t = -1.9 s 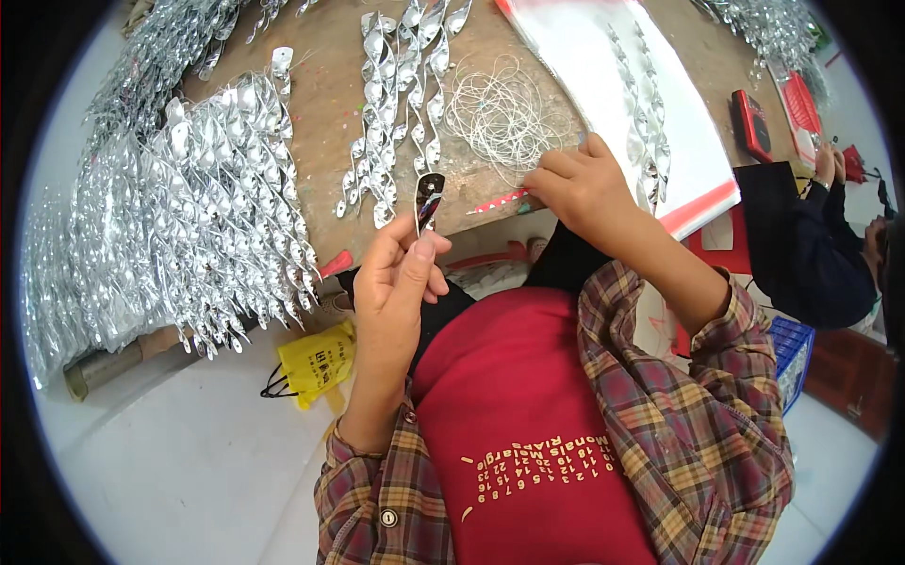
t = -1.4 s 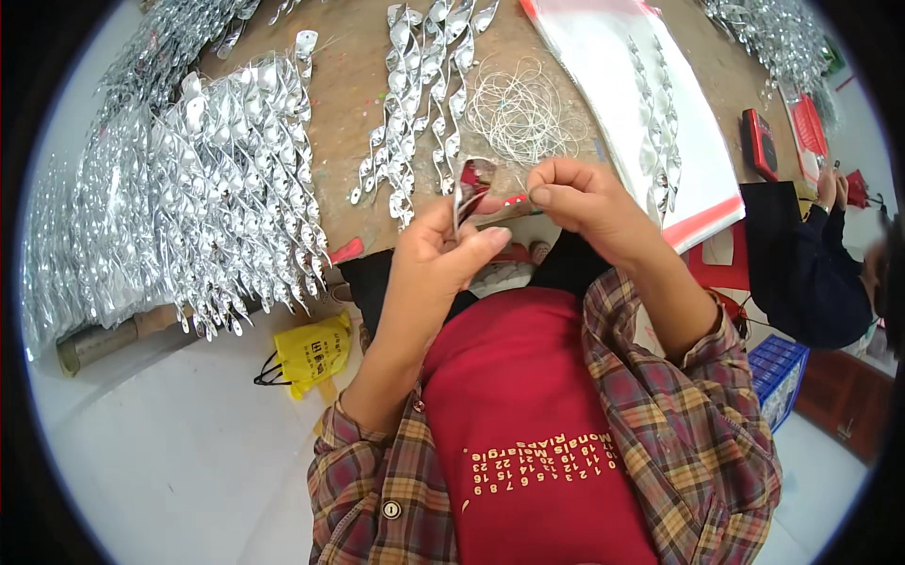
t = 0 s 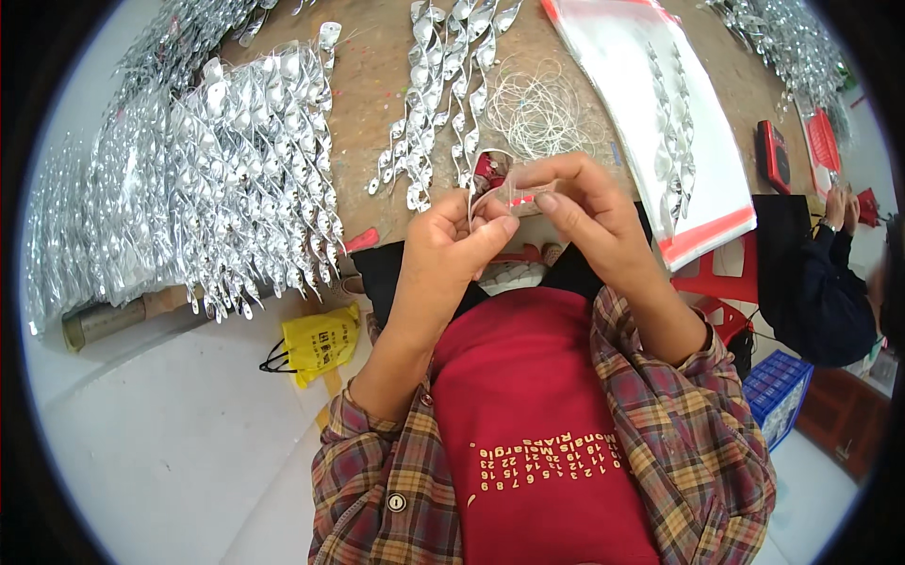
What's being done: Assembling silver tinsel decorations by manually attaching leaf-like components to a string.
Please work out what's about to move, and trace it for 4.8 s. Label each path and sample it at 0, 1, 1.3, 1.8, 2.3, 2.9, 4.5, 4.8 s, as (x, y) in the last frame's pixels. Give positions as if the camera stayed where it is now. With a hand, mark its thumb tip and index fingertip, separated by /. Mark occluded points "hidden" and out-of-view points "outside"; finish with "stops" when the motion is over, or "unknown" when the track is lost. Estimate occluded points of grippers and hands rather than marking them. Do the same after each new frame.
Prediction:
silver spiral strip: (477, 194) (467, 201) (468, 199) (493, 217) (452, 216) (487, 243) (502, 238) (510, 250)
thin silver string: (513, 195) (513, 216) (516, 214) (533, 209) (551, 198) (531, 225) (529, 210) (529, 234)
left hand: (508, 222)/(504, 218) (497, 228)/(497, 227) (499, 226)/(497, 214) (493, 242)/(508, 236) (472, 234)/(482, 216) (523, 252)/(518, 253) (517, 264)/(517, 208) (508, 261)/(515, 216)
right hand: (541, 201)/(530, 184) (543, 202)/(531, 186) (543, 209)/(538, 203) (554, 223)/(552, 218) (574, 193)/(568, 192) (571, 203)/(560, 175) (550, 224)/(550, 217) (546, 230)/(541, 223)

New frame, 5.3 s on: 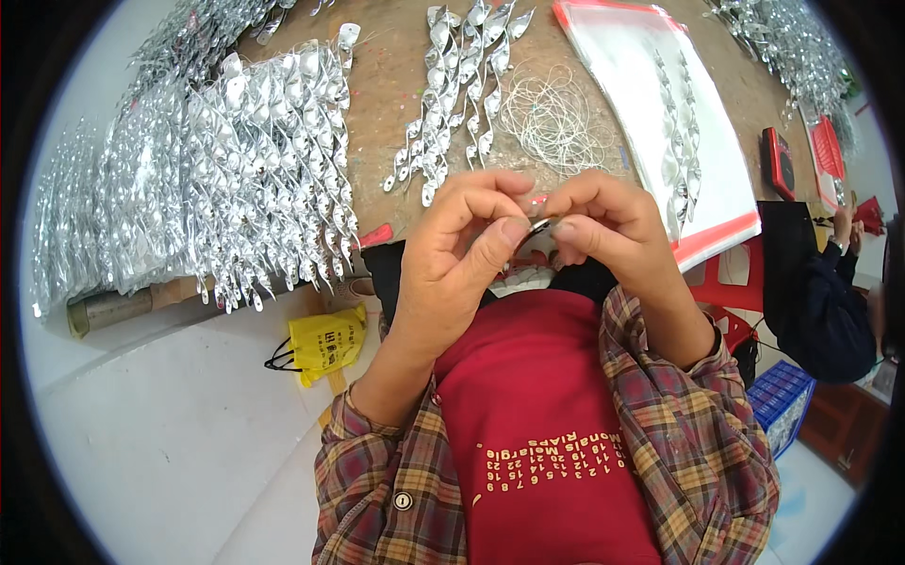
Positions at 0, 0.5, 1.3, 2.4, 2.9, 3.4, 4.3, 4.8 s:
silver spiral strip: (529, 240) (506, 252) (443, 295) (401, 310) (401, 309) (401, 302) stops
thin silver string: (540, 223) (572, 210) (525, 239) (523, 245) (526, 245) (525, 242) (523, 252) (519, 247)
left hand: (519, 224)/(524, 219) (544, 251)/(551, 197) (472, 303)/(483, 252) (506, 262)/(509, 259) (515, 258)/(518, 254) (508, 246)/(517, 238) (519, 260)/(521, 258) (511, 252)/(514, 247)
right hand: (558, 229)/(551, 221) (591, 188)/(581, 194) (582, 185)/(577, 189) (553, 229)/(543, 218) (541, 239)/(535, 231) (537, 246)/(537, 243) (537, 243)/(531, 241) (534, 251)/(536, 243)

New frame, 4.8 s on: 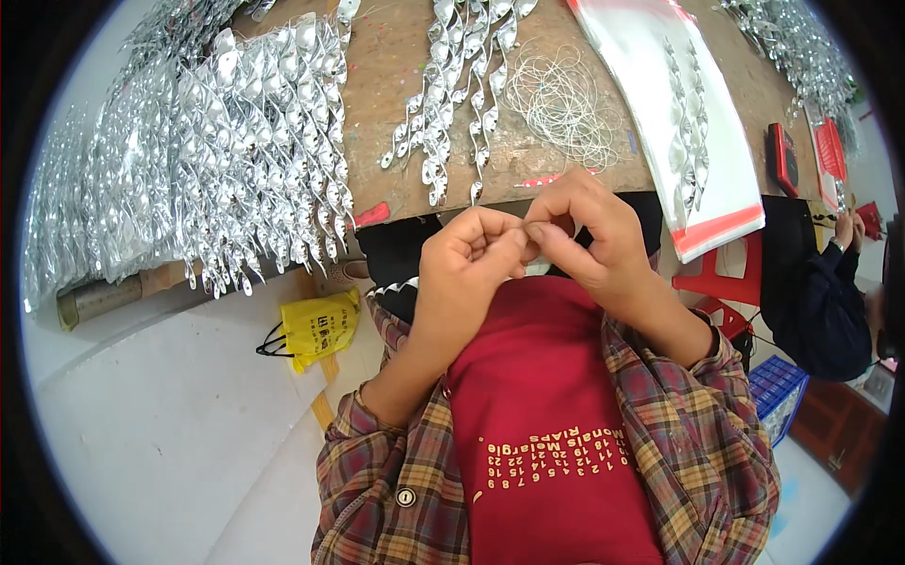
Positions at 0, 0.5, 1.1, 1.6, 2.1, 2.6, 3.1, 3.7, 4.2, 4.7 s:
silver spiral strip: (402, 285) (397, 295) (396, 293) (392, 295) (409, 296) (344, 142) (224, 116) hidden hidden hidden
thin silver string: (525, 229) (542, 242) (538, 233) (537, 226) (572, 207) hidden hidden hidden hidden hidden
silver spiral strip: hidden hidden hidden hidden hidden hidden hidden (482, 53) (535, 57) (590, 56)
silver spiral strip: hidden hidden hidden hidden hidden hidden (434, 80) (434, 80) (445, 83) (413, 112)
silver spiral strip: hidden hidden hidden hidden hidden hidden hidden (454, 82) (485, 91) (470, 78)
left hand: (516, 234)/(519, 229) (520, 241)/(524, 238) (523, 239)/(525, 232) (514, 235)/(519, 231) (544, 271)/(562, 242) (361, 154)/(359, 136) (243, 122)/(222, 99) (392, 217)/(390, 183) (506, 204)/(508, 174) (453, 196)/(447, 159)
right hand: (541, 233)/(543, 225) (547, 232)/(545, 219) (559, 229)/(558, 221) (541, 247)/(525, 207) (583, 168)/(583, 166) (628, 137)/(619, 121) (582, 86)/(576, 77) (516, 19)/(497, 17) (589, 38)/(576, 32) (695, 35)/(688, 27)

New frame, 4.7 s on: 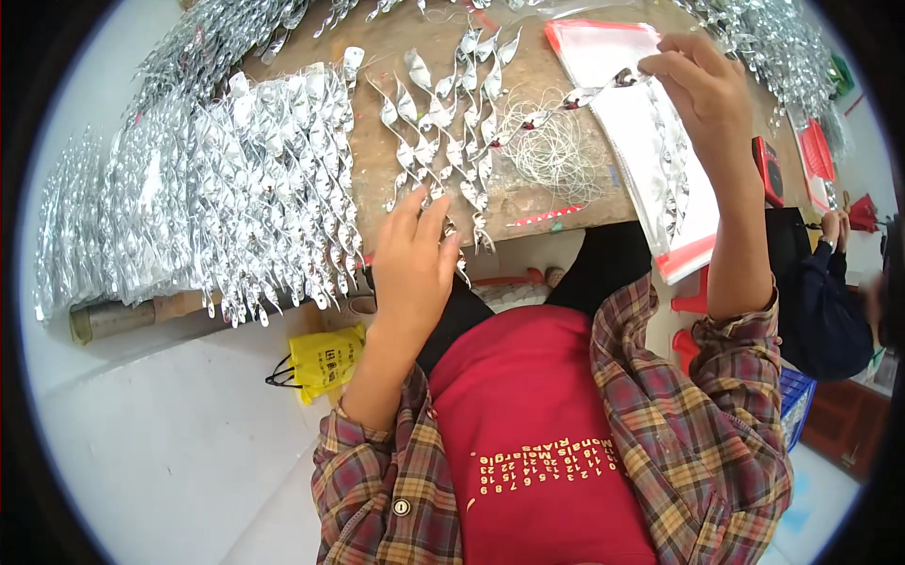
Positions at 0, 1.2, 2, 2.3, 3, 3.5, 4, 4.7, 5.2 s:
silver spiral strip: (566, 103) (414, 196) (498, 242) (497, 238) (504, 257) (496, 247) (501, 258) (500, 266) (488, 271)
thin silver string: hidden (543, 196) (529, 230) (521, 233) (522, 235) (520, 231) (523, 233) (524, 245) (558, 218)
left hand: (450, 237)/(444, 204) (416, 211)/(413, 170) (493, 253)/(498, 220) (491, 259)/(499, 219) (503, 270)/(511, 226) (498, 268)/(505, 231) (502, 273)/(507, 233) (509, 238)/(508, 237) (510, 267)/(529, 227)
right hand: (659, 70)/(652, 64) (568, 209)/(562, 206) (547, 239)/(551, 222) (541, 239)/(545, 224) (539, 238)/(531, 213) (543, 243)/(531, 209) (541, 239)/(531, 214) (535, 246)/(520, 239) (582, 196)/(571, 201)

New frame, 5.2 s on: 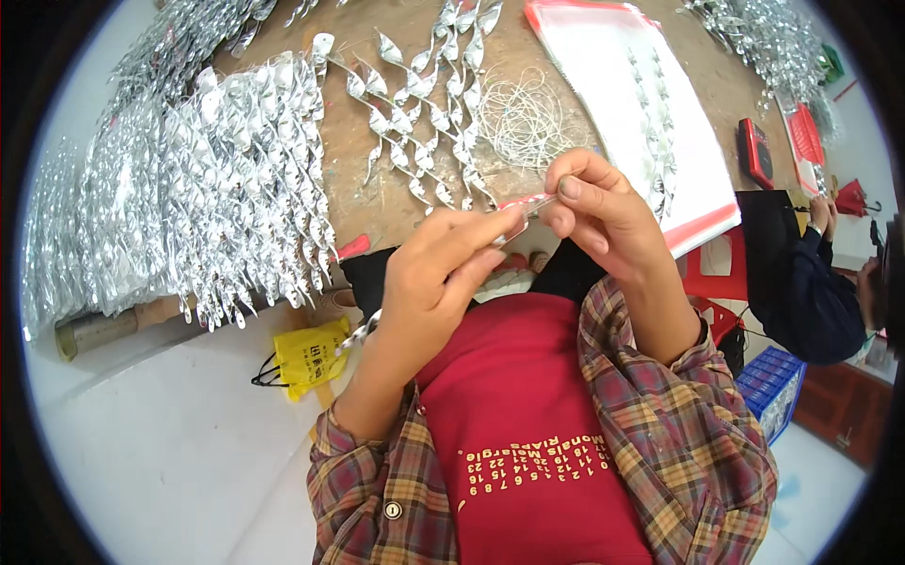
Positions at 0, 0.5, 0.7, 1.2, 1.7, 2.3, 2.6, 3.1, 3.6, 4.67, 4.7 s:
silver spiral strip: (467, 261) (427, 281) (427, 289) (429, 317) (367, 329) (370, 316) (379, 314) stops
thin silver string: (540, 202) (506, 223) (502, 230) (501, 263) (490, 232) (511, 241) (515, 236) (494, 242) (505, 242) (513, 260) (513, 261)
left hand: (490, 256)/(509, 212) (444, 294)/(455, 252) (442, 303)/(453, 263) (505, 318)/(511, 285) (466, 258)/(471, 251) (480, 269)/(484, 262) (494, 267)/(496, 259) (490, 258)/(500, 245) (489, 253)/(496, 248) (492, 260)/(496, 258) (492, 261)/(495, 259)
right hand: (566, 178)/(555, 184) (566, 173)/(550, 177) (561, 174)/(547, 178) (517, 233)/(507, 238) (516, 419)/(483, 417) (592, 269)/(585, 250) (528, 259)/(520, 247) (518, 251)/(512, 243) (523, 247)/(518, 239) (520, 251)/(515, 242) (520, 254)/(515, 244)

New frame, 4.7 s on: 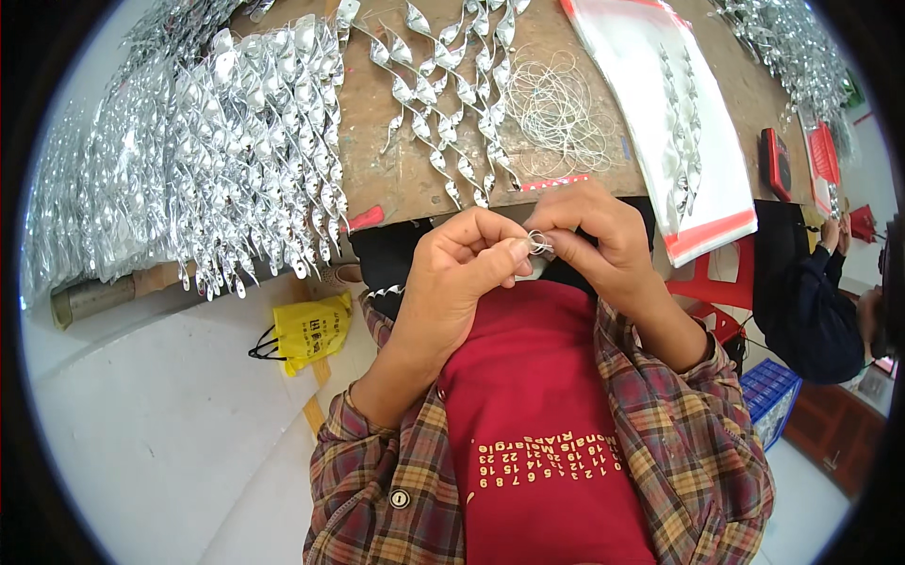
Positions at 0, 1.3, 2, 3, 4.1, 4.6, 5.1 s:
silver spiral strip: (392, 290) (393, 291) (253, 157) hidden hidden hidden hidden
silver spiral strip: hidden hidden hidden (494, 153) (453, 180) (501, 196) (511, 209)
thin silver string: hidden hidden hidden hidden (526, 165) (565, 186) (549, 210)
left hand: (517, 241)/(521, 240) (520, 246)/(532, 236) (259, 128)/(249, 108) (423, 133)/(421, 121) (447, 209)/(446, 170) (497, 235)/(492, 192) (512, 255)/(505, 195)
right hand: (545, 237)/(542, 227) (552, 221)/(551, 212) (627, 132)/(620, 124) (554, 265)/(565, 269) (537, 171)/(542, 173) (582, 186)/(578, 187) (570, 213)/(566, 216)

